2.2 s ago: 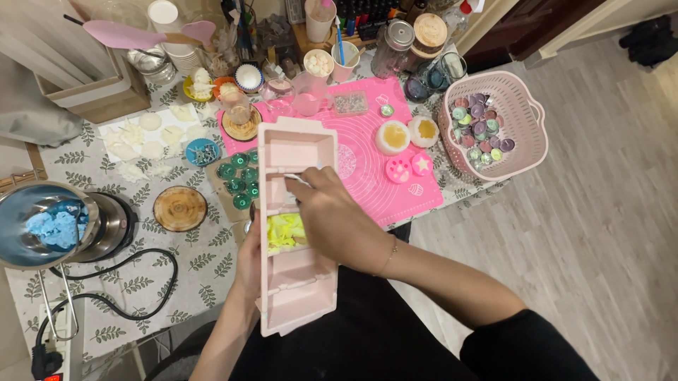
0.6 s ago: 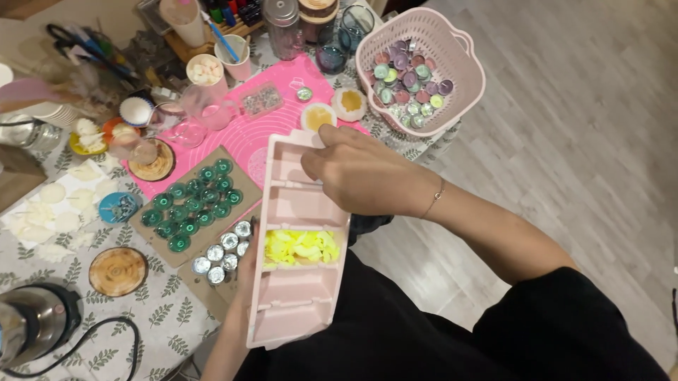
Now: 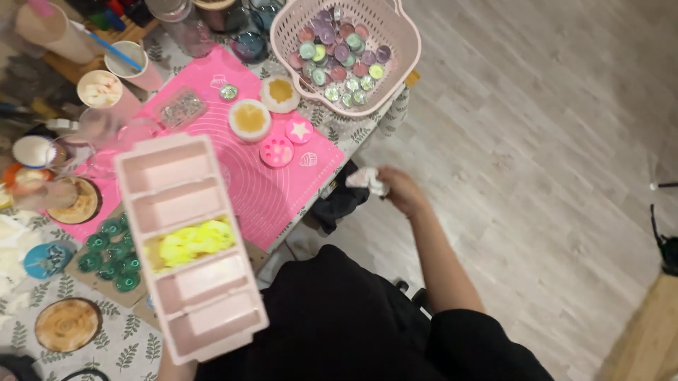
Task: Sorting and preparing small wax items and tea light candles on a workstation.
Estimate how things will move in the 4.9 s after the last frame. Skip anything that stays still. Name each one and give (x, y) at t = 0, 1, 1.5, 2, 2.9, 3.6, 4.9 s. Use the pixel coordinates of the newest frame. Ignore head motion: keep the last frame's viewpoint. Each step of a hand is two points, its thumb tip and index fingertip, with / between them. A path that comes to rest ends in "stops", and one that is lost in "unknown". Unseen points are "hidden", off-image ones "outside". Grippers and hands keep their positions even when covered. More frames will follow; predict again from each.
pink compartment tray with yellow wax: (191, 247) (247, 203) (234, 199) (220, 177) stops
left hand: (232, 225)/(267, 215) (238, 207)/(266, 197) (214, 217)/(240, 213) (111, 329)/(132, 312) outside outside outside
right hand: (378, 174)/(373, 172) (307, 224)/(288, 204) (273, 217)/(269, 213) (259, 192)/(260, 182) outside outside outside

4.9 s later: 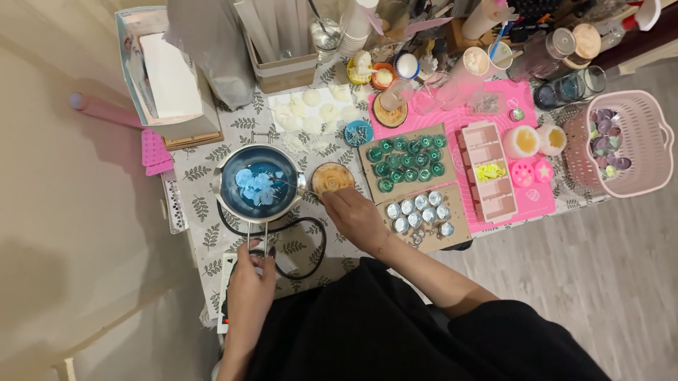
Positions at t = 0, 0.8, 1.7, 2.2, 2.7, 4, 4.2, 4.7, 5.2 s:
long metal spoon: (302, 187) (349, 149) (470, 75) (428, 83) (418, 81) (423, 87) stops
translucent white wax stick: hidden hidden hidden hidden hidden hidden hidden (308, 3) (352, 146)
left hand: (270, 259)/(255, 242) (273, 262)/(226, 237) (443, 154)/(427, 126) (449, 152)/(429, 127) (366, 193)/(328, 175) (208, 220)/(148, 188) (198, 240)/(135, 211) (273, 172)/(238, 134) (358, 166)/(352, 161)
right hand: (325, 203)/(326, 196) (390, 159)/(379, 166) (510, 83)/(497, 92) (449, 75)/(445, 83) (441, 73)/(445, 81) (282, 26)/(295, 23) (275, 26)/(289, 22) outside (351, 120)/(344, 119)

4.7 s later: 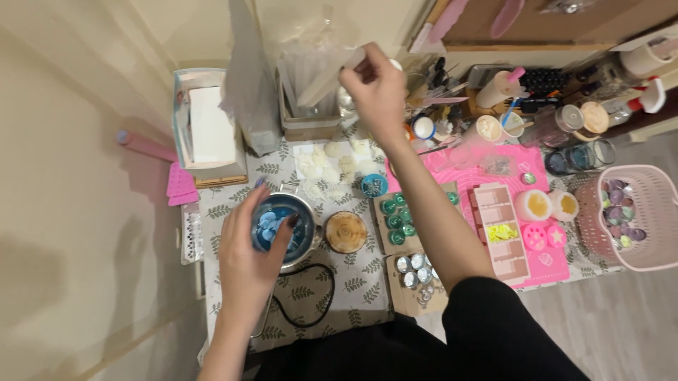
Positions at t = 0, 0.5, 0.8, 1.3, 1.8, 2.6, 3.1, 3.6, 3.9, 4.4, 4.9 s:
translucent white wax stick: (331, 78) (361, 201) (353, 197) (330, 207) (363, 242) (404, 164) (394, 162) (372, 188) (363, 219) (271, 222) (218, 255)
translucent white wax stick: hidden hidden hidden hidden (357, 198) (298, 105) (313, 107) hidden hidden hidden hidden
translucent white wax stick: hidden hidden hidden (418, 211) (395, 226) (404, 240) (404, 237) (390, 226) (396, 205) (405, 176) (328, 101)
left hand: (285, 221)/(258, 185) (365, 220)/(360, 215) (356, 224)/(360, 237) (337, 213)/(349, 217) (352, 223)/(368, 241) (303, 118)/(306, 115) (299, 99)/(291, 97) (358, 152)/(357, 123) (342, 237)/(341, 222) (261, 269)/(268, 255) (215, 290)/(229, 269)
right hand: (346, 71)/(354, 65) (361, 178)/(355, 176) (367, 178)/(351, 180) (430, 174)/(409, 176) (369, 197)/(355, 212) (437, 191)/(423, 183) (433, 185)/(418, 184) (418, 190)/(403, 188) (394, 192)/(376, 203) (428, 176)/(409, 173) (349, 88)/(338, 91)

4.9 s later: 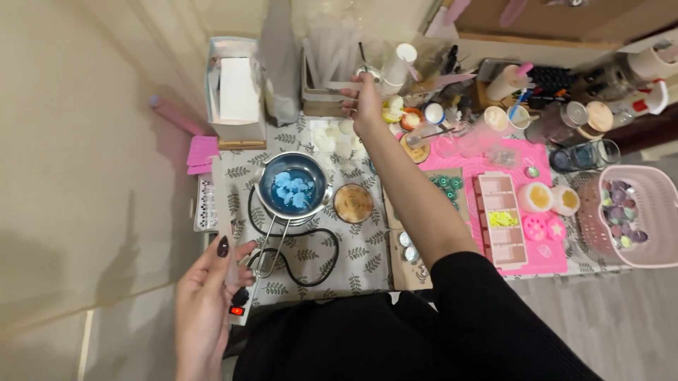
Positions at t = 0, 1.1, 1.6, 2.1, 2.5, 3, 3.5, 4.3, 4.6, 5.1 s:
translucent white wax stick: (225, 217) (240, 209) (252, 231) (280, 226) (293, 209) (292, 192) (298, 183) (301, 179) (294, 171) (296, 170)
translucent white wax stick: (341, 86) (328, 95) stops
left hand: (220, 248)/(234, 233) (242, 255)/(240, 232) (241, 253)/(243, 226) (281, 242)/(275, 221) (286, 217)/(280, 211) (284, 205)/(276, 195) (284, 197)/(284, 196) (285, 193)/(281, 188) (278, 182)/(286, 192) (291, 193)/(286, 184)
right hand: (362, 75)/(351, 78) (357, 66)/(359, 67) (299, 205)/(280, 184) (302, 222)/(297, 206) (306, 213)/(313, 204) (315, 196)/(307, 174) (313, 189)/(309, 179) (316, 190)/(312, 174) (310, 178)/(301, 172) (311, 178)/(307, 173)

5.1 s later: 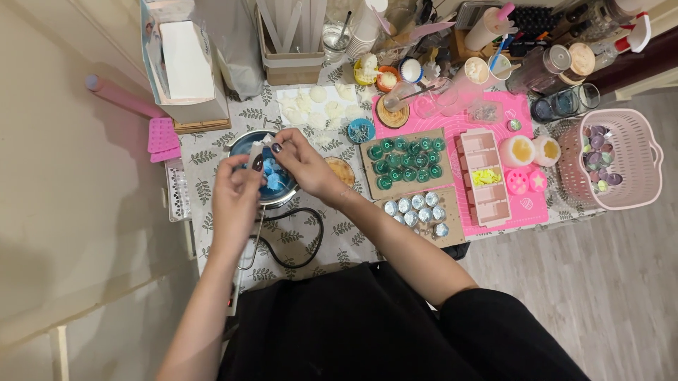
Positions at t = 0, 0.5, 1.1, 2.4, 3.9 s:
translucent white wax stick: (261, 144) (237, 158) (225, 171) (251, 171) (254, 163)
left hand: (257, 170)/(251, 160) (236, 174)/(235, 171) (219, 186)/(228, 182) (252, 174)/(243, 174) (233, 158)/(260, 172)
right hand: (279, 150)/(274, 146) (284, 164)/(277, 153) (276, 161)/(271, 161) (271, 174)/(268, 164) (278, 145)/(266, 153)

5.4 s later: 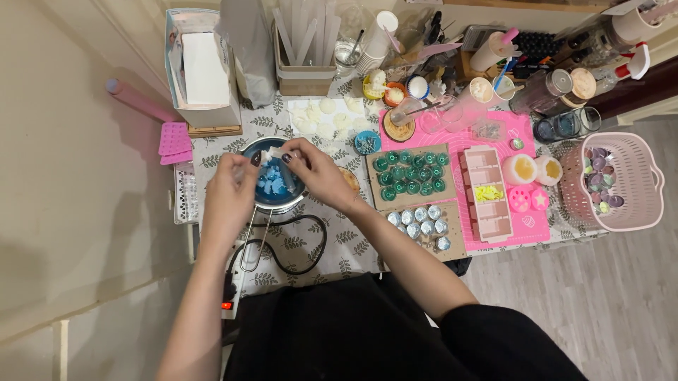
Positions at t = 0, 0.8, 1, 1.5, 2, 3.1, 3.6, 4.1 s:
translucent white wax stick: (270, 155) (264, 159) (266, 155) (269, 159) (269, 161) (273, 159) (274, 163) (267, 170)
left hand: (255, 163)/(247, 164) (257, 177)/(259, 173) (252, 174)/(243, 171) (256, 174)/(267, 179) (260, 177)/(261, 179) (264, 178)/(264, 173) (267, 181)/(264, 178) (276, 187)/(270, 185)
right hand: (290, 158)/(283, 150) (283, 162)/(272, 169) (282, 162)/(281, 154) (287, 165)/(278, 163) (288, 165)/(282, 161) (287, 166)/(281, 163) (290, 172)/(290, 159) (281, 180)/(282, 166)

